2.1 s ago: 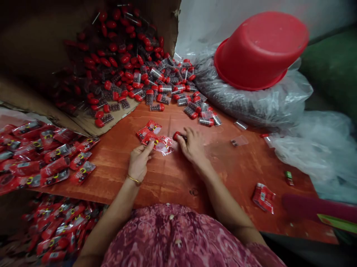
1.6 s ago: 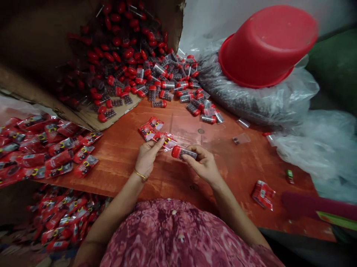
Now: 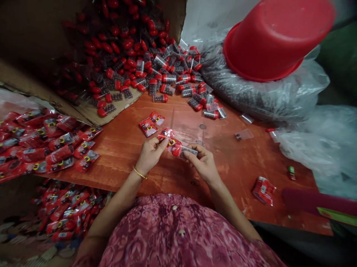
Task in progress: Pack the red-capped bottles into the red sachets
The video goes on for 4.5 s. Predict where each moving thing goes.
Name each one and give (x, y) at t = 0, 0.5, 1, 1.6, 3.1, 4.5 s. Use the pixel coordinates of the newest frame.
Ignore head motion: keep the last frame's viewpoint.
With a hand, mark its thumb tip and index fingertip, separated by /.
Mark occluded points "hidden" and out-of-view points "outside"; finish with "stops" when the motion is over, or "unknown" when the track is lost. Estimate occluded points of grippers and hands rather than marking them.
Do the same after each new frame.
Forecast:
red printed sachet: hidden hidden hidden (148, 126) (159, 136) (163, 141)
left hand: (170, 140)/(169, 145) (180, 142)/(178, 143) (178, 140)/(177, 144) (76, 145)/(99, 140) (162, 138)/(161, 141) (162, 138)/(160, 142)
right hand: (184, 152)/(186, 153) (181, 147)/(179, 148) (175, 145)/(179, 145) (176, 85)/(184, 77) (167, 137)/(168, 147) (189, 164)/(188, 156)

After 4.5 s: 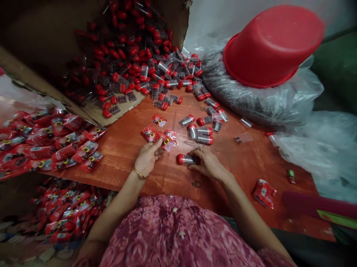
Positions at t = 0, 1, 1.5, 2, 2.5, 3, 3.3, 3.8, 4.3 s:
red printed sachet: (166, 142) (168, 140) (158, 137) (153, 136) hidden hidden hidden hidden hidden
red-capped clear bottle: (187, 159) (184, 150) (172, 145) hidden hidden hidden hidden hidden hidden
red printed sachet: hidden hidden hidden hidden (151, 133) (151, 133) (152, 134) (161, 140) (166, 136)
red-capped clear bottle: (187, 121) (187, 121) (187, 121) (187, 121) (185, 131) (184, 140) (185, 139) (187, 138) (185, 140)
left hand: (165, 138)/(163, 142) (177, 143)/(171, 141) (168, 138)/(167, 140) (166, 136)/(167, 136) (93, 141)/(104, 135) (153, 135)/(152, 132) (152, 132)/(152, 131) (162, 141)/(164, 145) (164, 137)/(162, 141)
right hand: (190, 165)/(190, 157) (184, 155)/(185, 146) (169, 150)/(169, 139) (165, 148)/(166, 141) (178, 119)/(184, 116) (181, 146)/(179, 139) (168, 138)/(167, 136) (166, 139)/(168, 150) (185, 144)/(187, 138)

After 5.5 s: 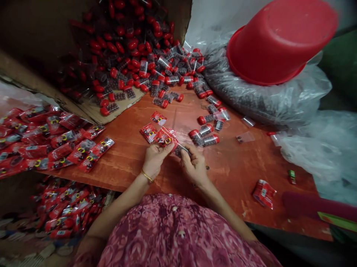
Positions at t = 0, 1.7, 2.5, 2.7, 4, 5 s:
red printed sachet: hidden (149, 134) (149, 134) (149, 134) (154, 145) (156, 148)
red-capped clear bottle: (196, 138) (196, 138) (196, 138) (196, 138) (196, 138) (171, 160)
left hand: (175, 144)/(173, 142) (108, 139)/(113, 141) (34, 175)/(44, 171) unknown
right hand: (182, 149)/(177, 147) (184, 168)/(179, 161) unknown

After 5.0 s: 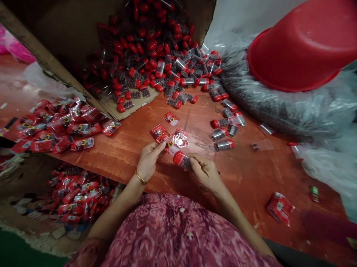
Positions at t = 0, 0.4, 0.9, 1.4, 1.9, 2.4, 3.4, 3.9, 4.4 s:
red printed sachet: (169, 146) (172, 150) (165, 138) (162, 140) (74, 155) hidden hidden hidden hidden
red-capped clear bottle: (183, 160) (181, 158) (178, 149) hidden hidden hidden hidden hidden hidden
red printed sachet: hidden hidden hidden hidden (161, 133) (161, 133) (177, 141) stops
red-capped clear bottle: (224, 145) (224, 145) (224, 145) (224, 145) (217, 143) (210, 142) (217, 140) (218, 145) (203, 160)
left hand: (169, 142)/(168, 143) (171, 144)/(172, 144) (176, 145)/(174, 146) (174, 145)/(176, 150) (82, 141)/(100, 141) (161, 135)/(162, 132) (182, 141)/(177, 144) (181, 140)/(175, 143) (179, 138)/(175, 142)
right hand: (191, 159)/(183, 164) (187, 156)/(179, 160) (183, 146)/(180, 148) (175, 153)/(178, 151) (210, 145)/(212, 141) (202, 149)/(202, 145) (187, 143)/(182, 151) (212, 147)/(221, 141) (214, 160)/(205, 159)

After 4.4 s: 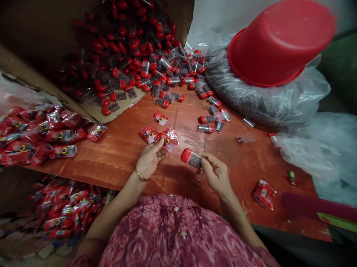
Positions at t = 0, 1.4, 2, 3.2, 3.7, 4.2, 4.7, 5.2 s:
red printed sachet: (167, 143) (154, 141) (86, 148) stops
red printed sachet: hidden hidden (150, 134) (169, 142) (173, 142) (173, 145) (175, 148) (171, 137)
red-capped clear bottle: (206, 128) (206, 128) (191, 149) (198, 146) (195, 149) (195, 159) (188, 159) (179, 149)
left hand: (167, 138)/(164, 142) (160, 143)/(159, 145) (155, 138)/(152, 133) (169, 143)/(167, 144) (169, 139)/(166, 142) (171, 143)/(169, 144) (177, 146)/(175, 145) (175, 142)/(179, 145)
right hand: (202, 157)/(194, 156) (170, 144)/(173, 145) (186, 152)/(186, 147) (176, 144)/(175, 152) (188, 150)/(197, 145) (199, 163)/(194, 163) (190, 162)/(188, 165) (182, 152)/(178, 153)

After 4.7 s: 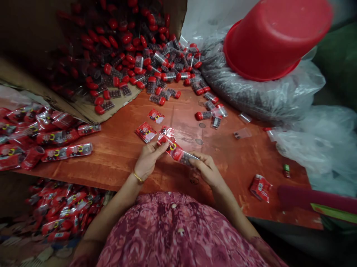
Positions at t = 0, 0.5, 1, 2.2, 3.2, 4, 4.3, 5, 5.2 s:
red printed sachet: (171, 146) (166, 136) (162, 133) (162, 134) (157, 140) (98, 152) (56, 175) stops
red-capped clear bottle: (185, 157) (176, 147) (171, 145) hidden hidden hidden hidden hidden hidden
red printed sachet: (146, 133) (146, 133) (146, 133) (146, 133) (146, 133) (146, 133) (146, 133) (147, 131) (153, 128)
left hand: (173, 144)/(171, 143) (171, 140)/(175, 143) (170, 136)/(172, 142) (171, 139)/(172, 145) (173, 143)/(175, 142) (101, 142)/(111, 143) (124, 136)/(125, 133) (149, 134)/(150, 128) (151, 133)/(147, 125)
right hand: (187, 160)/(185, 163) (179, 151)/(174, 152) (175, 150)/(173, 149) (170, 147)/(175, 146) (166, 153)/(167, 151) (182, 116)/(187, 113) (180, 137)/(185, 127) (156, 132)/(155, 134) (158, 128)/(159, 137)

